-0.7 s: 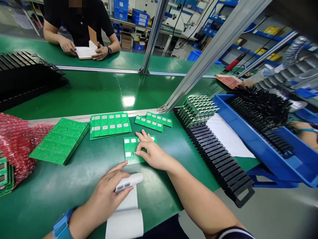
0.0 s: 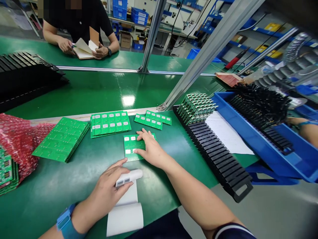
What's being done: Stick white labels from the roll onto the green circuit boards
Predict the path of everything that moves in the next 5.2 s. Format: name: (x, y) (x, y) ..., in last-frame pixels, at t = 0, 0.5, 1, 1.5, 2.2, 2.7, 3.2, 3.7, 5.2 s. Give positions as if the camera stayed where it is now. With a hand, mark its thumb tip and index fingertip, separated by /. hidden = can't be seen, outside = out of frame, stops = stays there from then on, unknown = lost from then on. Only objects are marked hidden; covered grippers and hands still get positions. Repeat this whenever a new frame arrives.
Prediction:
white label roll with trailing backing strip: (129, 179) (122, 179) (118, 181) (118, 179) (120, 179) (129, 177) (129, 176) (129, 176) (115, 179)
left hand: (128, 179)/(129, 175) (126, 178)/(123, 173) (122, 179)/(119, 175) (123, 178)/(119, 173) (124, 178)/(120, 173) (128, 177)/(127, 175) (129, 176)/(128, 174) (129, 176)/(128, 174) (120, 178)/(119, 164)
right hand: (135, 151)/(136, 144) (133, 170)/(126, 165) (124, 178)/(117, 180) (126, 179)/(120, 180) (126, 180)/(122, 184) (145, 144)/(147, 146) (143, 148)/(143, 150) (142, 150)/(143, 149) (118, 180)/(111, 182)

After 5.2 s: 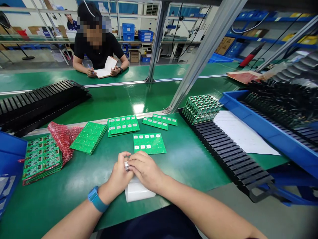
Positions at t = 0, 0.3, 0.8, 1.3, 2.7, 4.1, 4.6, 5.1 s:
white label roll with trailing backing strip: (128, 167) (128, 166) (135, 163) (139, 166) (139, 165) (133, 167) (132, 164) (138, 166)
left hand: (132, 167)/(131, 156) (132, 167)/(131, 156) (136, 165)/(134, 161) (139, 166)/(138, 163) (139, 166)/(138, 164) (137, 167)/(139, 165) (137, 166)/(135, 161) (139, 167)/(141, 163)
right hand: (129, 166)/(125, 167) (130, 165)/(126, 169) (145, 154)/(146, 156) (156, 145)/(157, 147) (154, 145)/(154, 134) (141, 163)/(138, 163) (144, 162)/(139, 163) (163, 139)/(165, 141)

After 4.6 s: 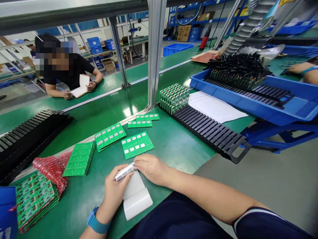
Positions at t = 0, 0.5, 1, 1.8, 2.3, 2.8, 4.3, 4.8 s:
white label roll with trailing backing strip: (126, 172) (131, 172) (133, 170) (133, 170) (133, 170) (133, 171) hidden hidden
green circuit board panel: (137, 145) (137, 145) (137, 145) (137, 145) (137, 145) (138, 146) (109, 136) (109, 136)
left hand: (131, 172)/(128, 168) (133, 172)/(134, 168) stops
right hand: (135, 166)/(132, 169) (147, 138)/(150, 139) (149, 142)/(151, 143) (149, 143)/(151, 144) (149, 143)/(151, 144) (148, 145)/(149, 136) (152, 110)/(155, 106) (169, 101)/(173, 95)

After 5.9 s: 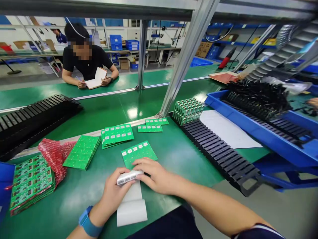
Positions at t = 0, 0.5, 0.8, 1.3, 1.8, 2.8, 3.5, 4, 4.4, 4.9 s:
white label roll with trailing backing strip: (130, 177) (127, 179) (128, 179) (139, 192) (138, 190) (137, 189) (125, 181) (126, 179) (135, 183) (135, 182)
left hand: (132, 179)/(129, 174) (132, 178)/(131, 176) (133, 179)/(131, 177) (138, 194)/(140, 190) (138, 194)/(139, 188) (136, 190)/(137, 186) (129, 179)/(125, 173) (130, 179)/(127, 174) (135, 185)/(133, 182) (135, 183)/(133, 180)
right hand: (138, 175)/(133, 172) (135, 175)/(130, 176) (136, 176)/(132, 179) (132, 161)/(133, 164) unknown

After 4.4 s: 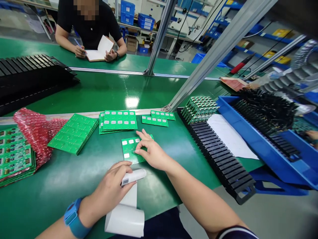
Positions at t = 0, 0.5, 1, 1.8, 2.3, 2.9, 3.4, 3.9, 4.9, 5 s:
white label roll with trailing backing strip: (133, 177) (133, 176) (133, 175) (123, 173) (117, 172) (119, 172) (133, 174) (133, 174) (132, 173) (131, 171)
left hand: (132, 179)/(132, 176) (132, 177)/(131, 174) (133, 177)/(132, 174) (127, 173)/(122, 157) (124, 172)/(121, 155) (125, 173)/(122, 156) (133, 174)/(132, 171) (133, 173)/(132, 170) stops
right hand: (136, 150)/(138, 152) (134, 153)/(135, 155) (135, 153)/(135, 155) (128, 169)/(123, 163) (119, 171)/(117, 174) (120, 173)/(118, 176) (144, 146)/(146, 149) (141, 152)/(143, 154) (139, 150)/(143, 139) (141, 149)/(143, 139)

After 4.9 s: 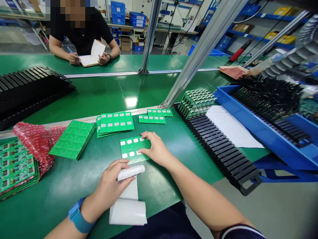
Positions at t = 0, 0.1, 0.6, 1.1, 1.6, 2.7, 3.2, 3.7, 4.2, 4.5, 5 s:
white label roll with trailing backing strip: (131, 173) (130, 172) (123, 173) (124, 170) (130, 174) (130, 173) (130, 174) (124, 174) (122, 172) (123, 171) (129, 171)
left hand: (131, 174)/(129, 171) (131, 174)/(128, 171) (129, 172)/(122, 169) (131, 170)/(122, 169) (130, 175)/(128, 173) (131, 174)/(128, 172) (131, 174)/(128, 172) (130, 174)/(124, 170) (129, 173)/(123, 171) (129, 171)/(122, 170) (132, 173)/(127, 169)
right hand: (138, 151)/(140, 139) (139, 149)/(140, 139) (137, 169)/(130, 168) (139, 169)/(135, 172) (147, 150)/(148, 152) (145, 152)/(146, 153) (145, 151)/(143, 140) (136, 171)/(129, 168) (133, 169)/(126, 171) (139, 167)/(135, 170) (153, 149)/(154, 152)

